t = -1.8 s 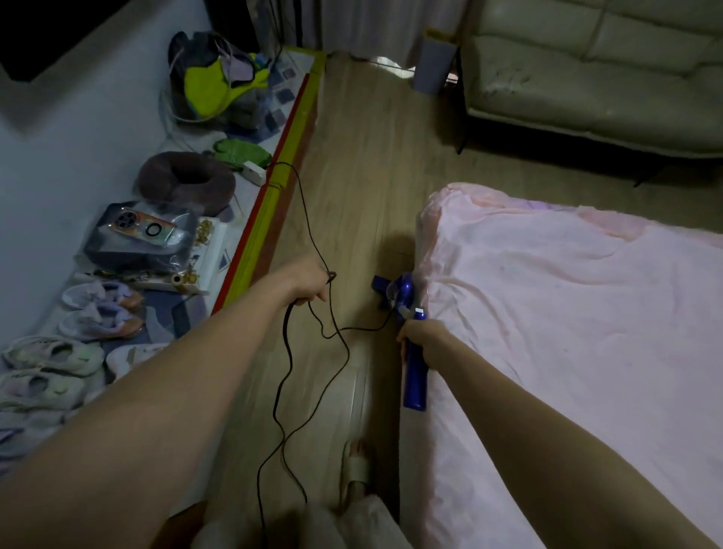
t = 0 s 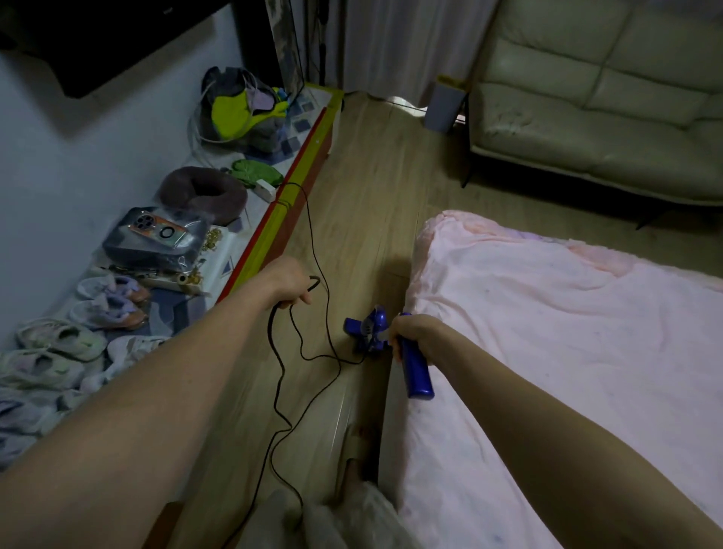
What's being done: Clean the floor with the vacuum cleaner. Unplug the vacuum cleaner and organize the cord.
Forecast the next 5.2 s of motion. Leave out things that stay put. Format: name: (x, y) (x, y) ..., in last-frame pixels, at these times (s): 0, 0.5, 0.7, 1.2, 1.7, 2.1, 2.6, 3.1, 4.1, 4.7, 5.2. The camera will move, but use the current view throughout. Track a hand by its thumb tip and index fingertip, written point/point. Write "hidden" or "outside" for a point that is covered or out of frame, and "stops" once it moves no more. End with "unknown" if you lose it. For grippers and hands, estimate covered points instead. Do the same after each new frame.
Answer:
blue stick vacuum cleaner: (381, 334) (402, 261) (409, 238) (408, 217) (407, 180) (412, 163) (422, 130) (424, 128) (432, 157) (432, 145) (440, 126)
black power cord: (272, 319) (309, 238) (320, 214) (341, 167) (343, 117) (364, 88) (372, 74) (380, 70) (408, 119) (400, 109) (400, 76)

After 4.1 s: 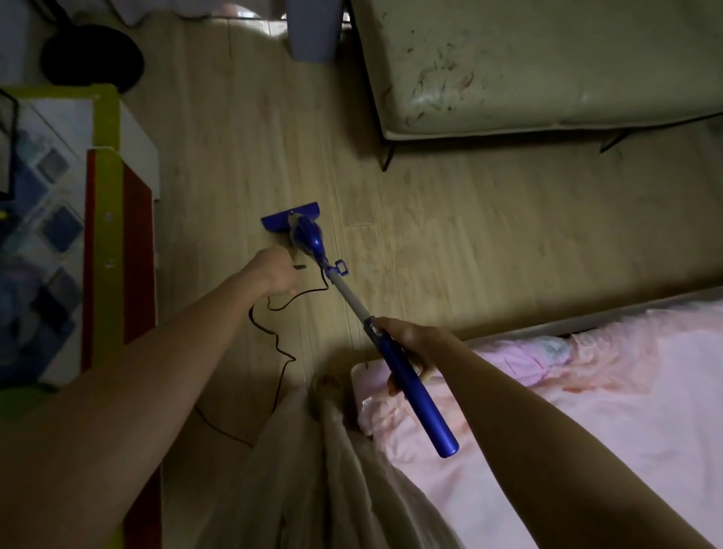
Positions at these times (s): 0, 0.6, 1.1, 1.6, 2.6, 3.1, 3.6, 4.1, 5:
blue stick vacuum cleaner: (334, 274) (326, 266) (329, 236) (315, 207) (140, 366) stops
black power cord: (255, 321) (225, 317) (176, 268) (125, 249) (9, 478) (117, 452) (113, 455) (105, 453) (111, 438)
left hand: (293, 280)/(291, 278) (266, 272)/(267, 270) (214, 205)/(220, 213) (154, 184)/(164, 189) outside (53, 461)/(39, 481) (19, 472)/(39, 468) (16, 458)/(47, 457) (49, 454)/(37, 477)
right hand: (372, 327)/(387, 359) (375, 314)/(387, 314) (358, 131)/(360, 126) (337, 94)/(338, 85) outside (64, 450)/(58, 442) (62, 470)/(53, 464) (60, 455)/(41, 465) (84, 407)/(99, 402)

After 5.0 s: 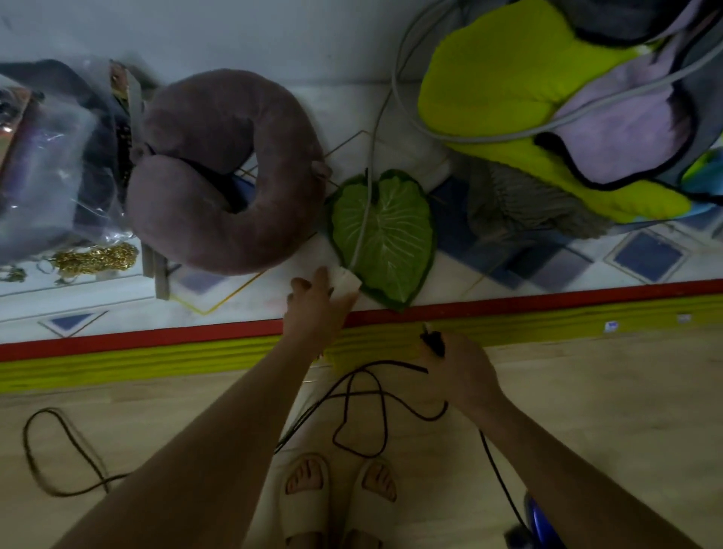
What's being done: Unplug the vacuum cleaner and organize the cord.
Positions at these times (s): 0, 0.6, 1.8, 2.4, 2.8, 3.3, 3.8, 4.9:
black power cord: (367, 379) (395, 371) (446, 422) outside hidden hidden hidden hidden
white power strip: (343, 285) (398, 363) stops
left hand: (356, 291)/(325, 268) (433, 418)/(438, 371) (440, 412)/(430, 411) outside unknown
right hand: (420, 338)/(427, 363) (472, 399)/(462, 410) (467, 416)/(462, 442) outside unknown

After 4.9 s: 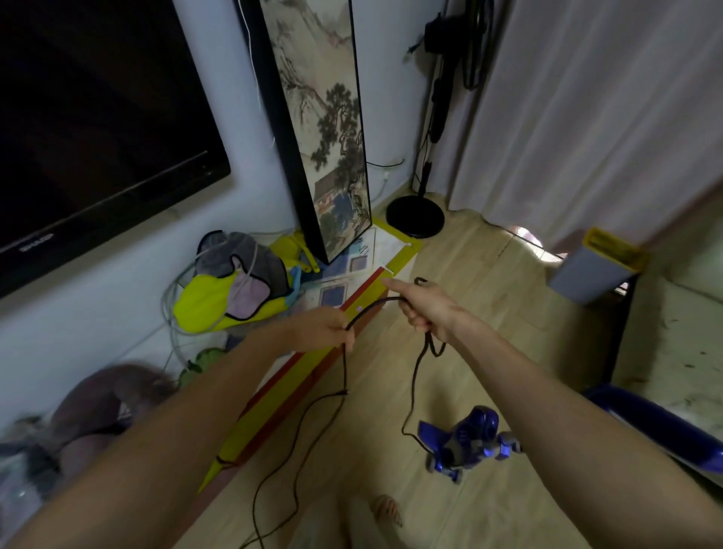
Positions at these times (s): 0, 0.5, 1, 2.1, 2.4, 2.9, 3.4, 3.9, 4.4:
black power cord: (390, 299) (389, 292) (404, 305) (407, 308) (390, 297) (402, 314) (411, 323) (399, 329) (399, 343)
left hand: (352, 334)/(342, 348) (357, 254)/(372, 265) (372, 349)/(375, 358) (350, 337)/(353, 356) (360, 248)/(369, 261) (374, 337)/(378, 341) (355, 327)/(341, 344) (364, 349)/(341, 354) (375, 320)/(365, 322)
right hand: (382, 278)/(404, 302) (358, 314)/(359, 324) (401, 261)/(388, 279) (394, 275)/(412, 288) (363, 309)/(370, 321) (391, 271)/(385, 279) (403, 301)/(399, 296) (402, 305)/(395, 301) (374, 294)/(369, 314)

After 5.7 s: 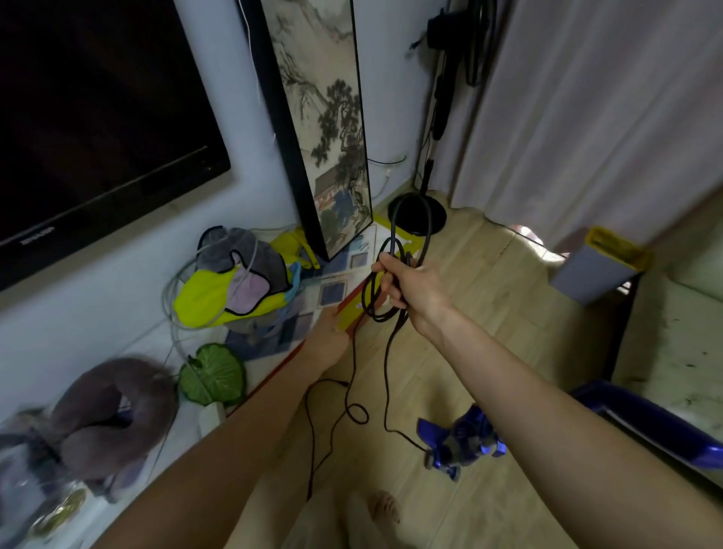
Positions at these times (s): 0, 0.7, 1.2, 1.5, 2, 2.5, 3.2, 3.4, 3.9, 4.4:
black power cord: (395, 289) (404, 317) (394, 341) (385, 301) (378, 304) (401, 315) (396, 331) (394, 330) (405, 323) (410, 318)
left hand: (355, 328)/(369, 323) (368, 359)/(345, 363) (346, 311)/(334, 315) (344, 337)/(348, 352) (354, 242)/(370, 250) (357, 327)/(364, 346) (372, 329)/(359, 328) (370, 319)/(362, 304) (377, 301)/(382, 297) (365, 300)/(370, 313)
right hand: (383, 256)/(375, 273) (397, 277)/(387, 279) (371, 287)/(383, 312) (386, 259)/(403, 281) (363, 295)/(361, 312) (396, 275)/(391, 281) (381, 286)/(379, 303) (372, 291)/(369, 307) (402, 275)/(402, 279) (412, 255)/(415, 272)

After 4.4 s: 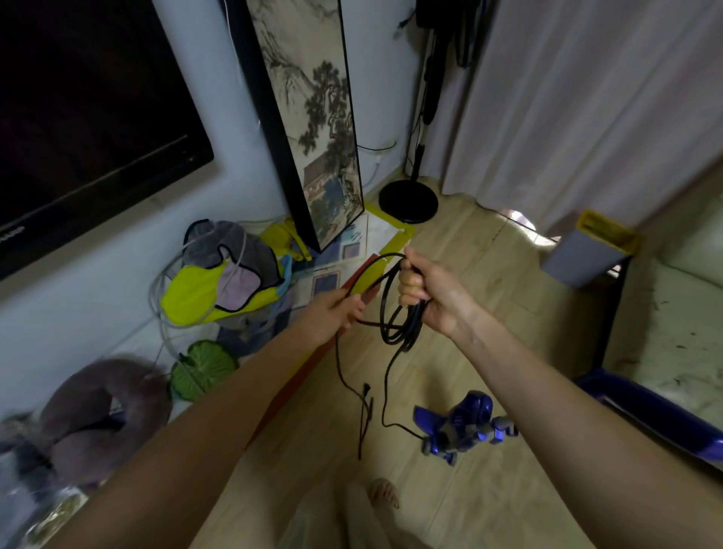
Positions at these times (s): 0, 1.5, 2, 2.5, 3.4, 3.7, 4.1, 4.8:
black power cord: (404, 312) (433, 296) (395, 327) (409, 319) (395, 280) (380, 275) (404, 292) (405, 293)
left hand: (357, 294)/(363, 308) (343, 304)/(344, 311) (372, 292)/(355, 302) (345, 297)/(331, 303) (341, 211)/(353, 220) (378, 197)/(392, 203) (349, 318)/(353, 316) (372, 338)/(354, 344)
right hand: (405, 247)/(408, 265) (426, 269)/(418, 277) (380, 289)/(368, 297) (383, 297)/(403, 300) (363, 282)/(378, 290) (358, 275)/(372, 293) (394, 253)/(391, 273) (402, 250)/(397, 254)

